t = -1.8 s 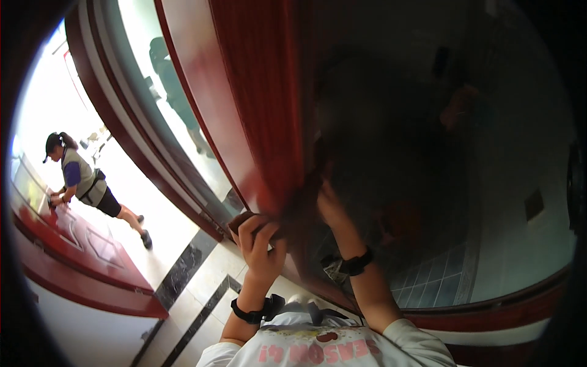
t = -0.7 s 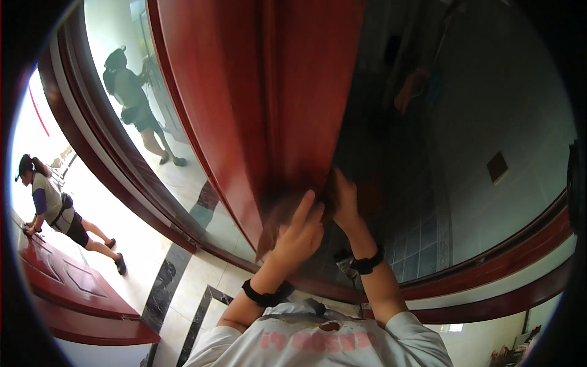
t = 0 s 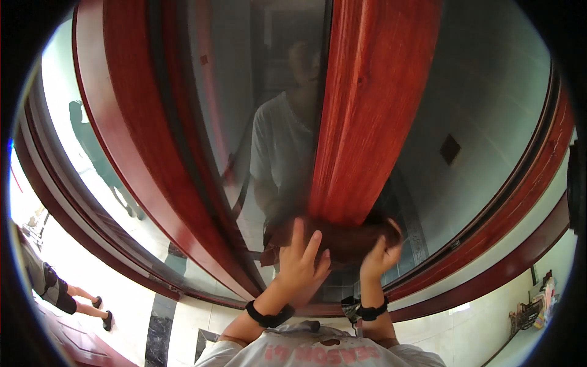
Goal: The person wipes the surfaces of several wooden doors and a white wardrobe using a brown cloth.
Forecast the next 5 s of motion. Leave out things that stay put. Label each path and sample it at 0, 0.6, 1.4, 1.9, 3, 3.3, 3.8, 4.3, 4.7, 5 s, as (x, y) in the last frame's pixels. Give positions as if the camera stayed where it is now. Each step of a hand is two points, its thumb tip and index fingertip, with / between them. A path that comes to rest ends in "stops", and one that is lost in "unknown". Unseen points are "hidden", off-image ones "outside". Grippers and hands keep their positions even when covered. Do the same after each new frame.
brown cloth: (332, 240) (313, 212) (333, 212) (297, 230) (321, 218) (333, 245) (324, 249) (320, 249) (306, 248) (311, 246)
sliding glass door with red wooden frame: (298, 138) (298, 133) (307, 146) (301, 158) (312, 153) (314, 167) (319, 165) (319, 180) (312, 176) (310, 173)
left hand: (324, 254)/(315, 228) (311, 206)/(308, 179) (322, 214)/(330, 176) (274, 220)/(251, 191) (346, 224)/(357, 191) (325, 239)/(323, 220) (307, 249)/(309, 242) (290, 240)/(295, 238) (290, 245)/(281, 241) (299, 257)/(289, 247)
right hand: (378, 235)/(390, 222) (314, 232)/(332, 207) (344, 224)/(375, 202) (313, 234)/(333, 198) (388, 230)/(393, 214) (381, 238)/(382, 224) (374, 245)/(381, 228) (372, 242)/(382, 224) (368, 247)/(377, 232) (357, 246)/(366, 228)

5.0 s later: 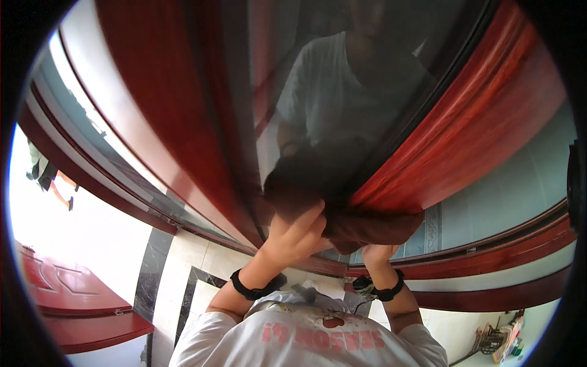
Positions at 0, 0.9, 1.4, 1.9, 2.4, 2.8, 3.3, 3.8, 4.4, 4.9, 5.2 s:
brown cloth: (338, 216) (245, 207) (229, 205) (224, 216) (195, 195) (159, 183) (138, 256) (121, 309) (81, 334) (71, 337) hidden
sliding glass door with red wooden frame: (358, 128) (326, 87) (314, 65) (301, 43) hidden hidden hidden hidden hidden hidden hidden
left hand: (324, 230)/(317, 218) (219, 215)/(190, 193) (242, 211)/(190, 193) (228, 204)/(185, 187) (187, 169)/(160, 141) (160, 177)/(148, 162) (133, 266)/(131, 265) (133, 328)/(134, 332) (96, 353)/(96, 353) (83, 359)/(83, 359) unknown
right hand: (385, 225)/(398, 207) (297, 193)/(329, 162) (262, 177)/(268, 145) (225, 200)/(264, 171) (213, 214)/(231, 187) (171, 196)/(161, 176) (148, 236)/(147, 232) (107, 285)/(109, 288) (74, 307)/(72, 311) (60, 317)/(60, 321) unknown

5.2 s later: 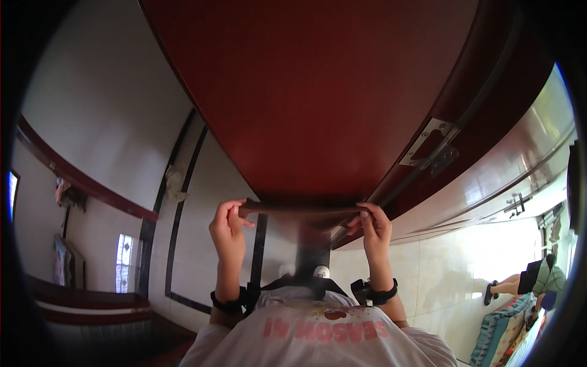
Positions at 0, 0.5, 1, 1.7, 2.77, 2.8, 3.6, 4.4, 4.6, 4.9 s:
brown cloth: (303, 213) (312, 204) (301, 135) (310, 198) (313, 97) (316, 103) (252, 99) (356, 61) (373, 108) (405, 87)
left hand: (234, 204)/(239, 204) (258, 199)/(254, 194) (250, 161)/(204, 120) (305, 200)/(305, 185) (323, 110)/(283, 52) (329, 119)/(293, 64) (265, 122)/(236, 89) (348, 76)/(334, 22) (374, 117)/(380, 79) (396, 105)/(414, 48)
right hand: (363, 213)/(356, 205) (372, 205)/(367, 198) (384, 166)/(405, 135) (320, 197)/(316, 196) (351, 121)/(369, 77) (354, 124)/(381, 88) (264, 119)/(245, 62) (378, 78)/(420, 4) (392, 126)/(438, 78) (441, 109)/(493, 55)

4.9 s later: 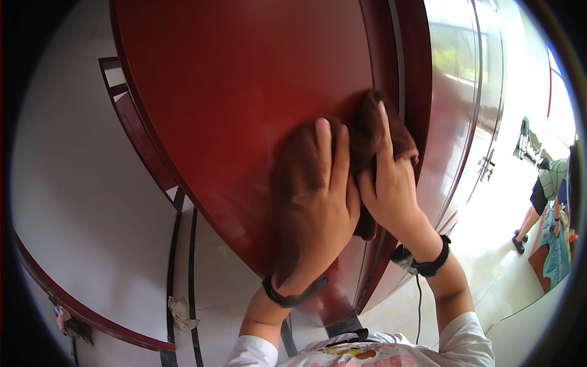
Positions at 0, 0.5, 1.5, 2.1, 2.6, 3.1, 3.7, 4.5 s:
brown cloth: (344, 165) (280, 199) (339, 180) (302, 148) (207, 174) (310, 181) (298, 246) (324, 289)
left hand: (344, 179)/(338, 137) (299, 239)/(258, 222) (356, 205)/(339, 167) (328, 198)/(289, 159) (266, 213)/(204, 189) (323, 214)/(289, 181) (289, 262)/(276, 241) (317, 291)/(320, 276)
right hand: (374, 162)/(385, 107) (285, 226)/(251, 198) (355, 158)/(348, 117) (319, 142)/(294, 76) (214, 188)/(164, 154) (328, 183)/(315, 133) (317, 245)/(306, 224) (338, 290)/(333, 271)

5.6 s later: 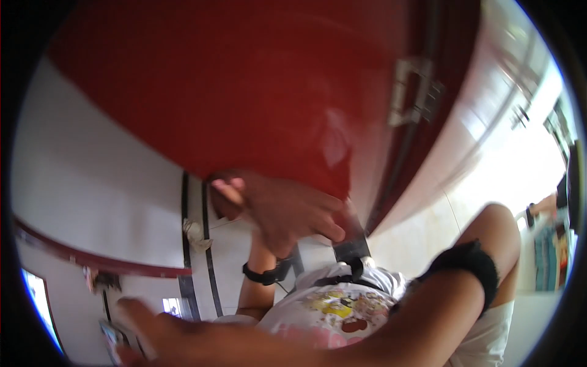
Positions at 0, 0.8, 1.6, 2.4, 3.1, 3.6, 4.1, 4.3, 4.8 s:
brown cloth: (277, 206) (279, 206) (291, 177) (359, 216) (480, 115) (499, 16) (477, 57) (504, 33) (520, 59)
left hand: (296, 204)/(271, 187) (285, 194)/(256, 180) (318, 165)/(314, 139) (340, 222)/(346, 234) (447, 134)/(448, 118) unknown
right hand: outside/(131, 359) outside (325, 243)/(316, 221) (402, 197)/(393, 210) (498, 110)/(503, 97) unknown

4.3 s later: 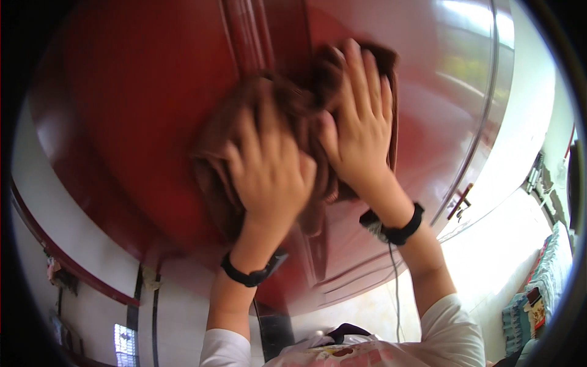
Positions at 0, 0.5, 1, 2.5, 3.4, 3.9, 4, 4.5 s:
brown cloth: (298, 133) (402, 144) (446, 158) (538, 205) (565, 215) hidden hidden hidden
left hand: (301, 145)/(277, 102) (387, 148)/(374, 110) (450, 162)/(437, 138) (537, 204)/(539, 202) (564, 210)/(566, 209) unknown
right hand: (321, 113)/(337, 58) (410, 130)/(426, 91) (446, 159)/(450, 134) (536, 210)/(537, 206) (566, 221)/(568, 220) unknown

